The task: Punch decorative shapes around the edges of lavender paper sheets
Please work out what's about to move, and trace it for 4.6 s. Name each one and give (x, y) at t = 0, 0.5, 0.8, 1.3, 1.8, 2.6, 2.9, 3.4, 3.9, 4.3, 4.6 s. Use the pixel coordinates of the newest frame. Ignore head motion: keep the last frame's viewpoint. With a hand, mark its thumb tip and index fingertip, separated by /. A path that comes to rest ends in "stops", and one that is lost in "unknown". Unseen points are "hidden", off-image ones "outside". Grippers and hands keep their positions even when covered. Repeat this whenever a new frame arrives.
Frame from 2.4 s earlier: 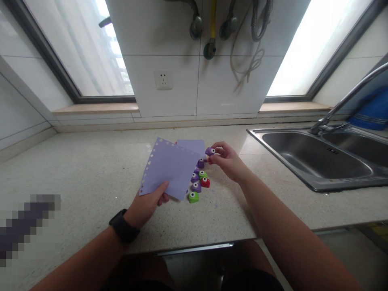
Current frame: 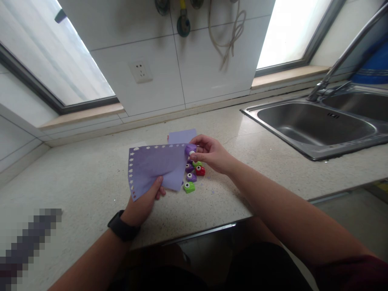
right hand: (190, 158)/(191, 146) (189, 157)/(192, 145) (190, 157)/(192, 144) (190, 157)/(189, 145) (189, 157)/(188, 146) (189, 160)/(186, 146) (188, 160)/(187, 147) (189, 167)/(194, 154) (189, 164)/(194, 152) stops

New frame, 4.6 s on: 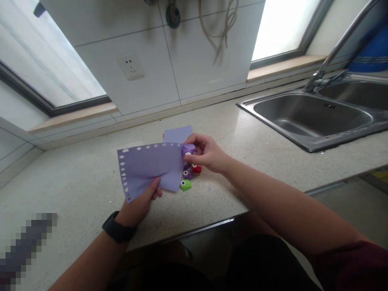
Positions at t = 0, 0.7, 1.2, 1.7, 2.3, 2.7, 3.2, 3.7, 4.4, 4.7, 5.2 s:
purple craft punch: (188, 150) (188, 150) (190, 151) (190, 151) (191, 151) (189, 153) (189, 147) (192, 139) (194, 151) (194, 153) (194, 155)
left hand: (160, 177)/(159, 194) (159, 176)/(158, 194) (159, 177)/(158, 194) (160, 178)/(159, 194) (161, 180)/(160, 195) (161, 180)/(159, 195) (158, 177)/(158, 194) (157, 176)/(156, 193) (153, 175)/(153, 188) stops
right hand: (183, 161)/(186, 148) (183, 160)/(187, 148) (184, 161)/(190, 149) (184, 161)/(190, 149) (183, 162)/(193, 150) (182, 165)/(190, 153) (184, 157)/(184, 144) (191, 132)/(193, 136) (194, 148)/(196, 153) (192, 152)/(194, 155) (195, 147)/(196, 151)

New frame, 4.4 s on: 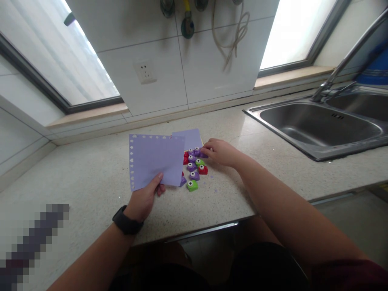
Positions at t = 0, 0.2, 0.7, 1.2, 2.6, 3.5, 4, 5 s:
red craft punch: (203, 170) (203, 170) (203, 170) (203, 170) (198, 149) (197, 151) (198, 151) (199, 154)
right hand: (201, 150)/(203, 156) (199, 154)/(201, 157) (203, 150)/(203, 154) (198, 155)/(205, 160) (197, 157)/(201, 145) (194, 161)/(195, 148) (193, 159)/(196, 147) (195, 165)/(195, 151)

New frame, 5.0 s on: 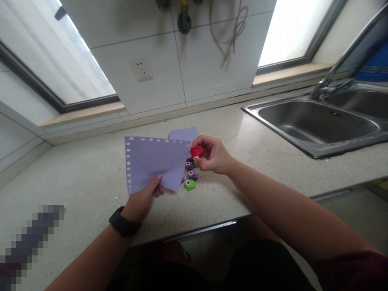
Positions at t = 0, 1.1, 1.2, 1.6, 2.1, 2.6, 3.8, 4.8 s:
red craft punch: (197, 153) (196, 154) (196, 152) (196, 147) (195, 150) (198, 151) (197, 152) (193, 145)
right hand: (193, 164)/(193, 150) (193, 166)/(192, 152) (192, 165)/(192, 150) (192, 157)/(191, 143) (189, 166)/(189, 147) (188, 165)/(192, 151) (188, 168)/(192, 152) (189, 152)/(188, 140)

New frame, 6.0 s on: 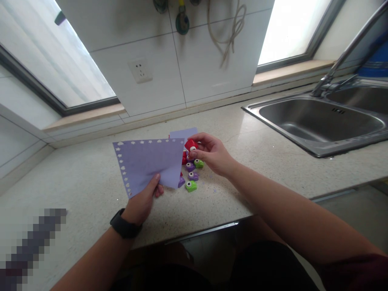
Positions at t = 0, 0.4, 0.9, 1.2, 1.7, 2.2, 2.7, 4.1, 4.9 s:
lavender paper sheet with punched edges: (151, 165) (152, 166) (155, 168) (155, 171) (156, 172) (158, 173) (160, 174) (156, 171) (160, 174)
red craft punch: (191, 146) (189, 149) (189, 152) (189, 153) (190, 155) (192, 156) (196, 161) (197, 163) (196, 156)
left hand: (159, 173)/(160, 192) (159, 174)/(160, 192) (163, 174)/(162, 191) (164, 175)/(162, 193) (165, 176)/(163, 192) (167, 177)/(164, 193) (167, 178)/(164, 195) (170, 184)/(167, 195) unknown
right hand: (189, 154)/(191, 142) (187, 158)/(188, 144) (187, 163)/(187, 147) (186, 165)/(188, 148) (186, 167)/(186, 150) (188, 169)/(191, 154) (190, 175)/(196, 158) (188, 175)/(200, 159) (189, 171)/(191, 152)

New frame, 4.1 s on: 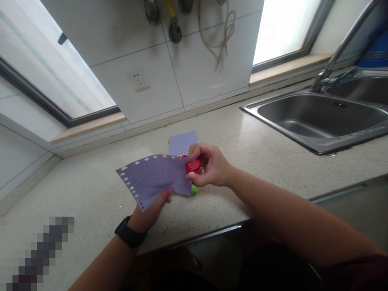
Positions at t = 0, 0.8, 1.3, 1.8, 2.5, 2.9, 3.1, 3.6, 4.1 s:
lavender paper sheet with punched edges: (156, 177) (160, 179) (162, 180) (167, 175) (177, 211) (175, 212) (178, 207) (178, 209) (178, 211)
red craft punch: (193, 167) (192, 161) (192, 161) (196, 159) (190, 163) (191, 161) (190, 161) (187, 161) (183, 171)
right hand: (185, 181)/(196, 164) (185, 176)/(187, 157) (187, 175)/(192, 159) (189, 171)/(196, 156) (183, 175)/(190, 163) (185, 171)/(191, 160) (185, 172)/(189, 159) (184, 171)/(183, 161) (181, 181)/(179, 168)

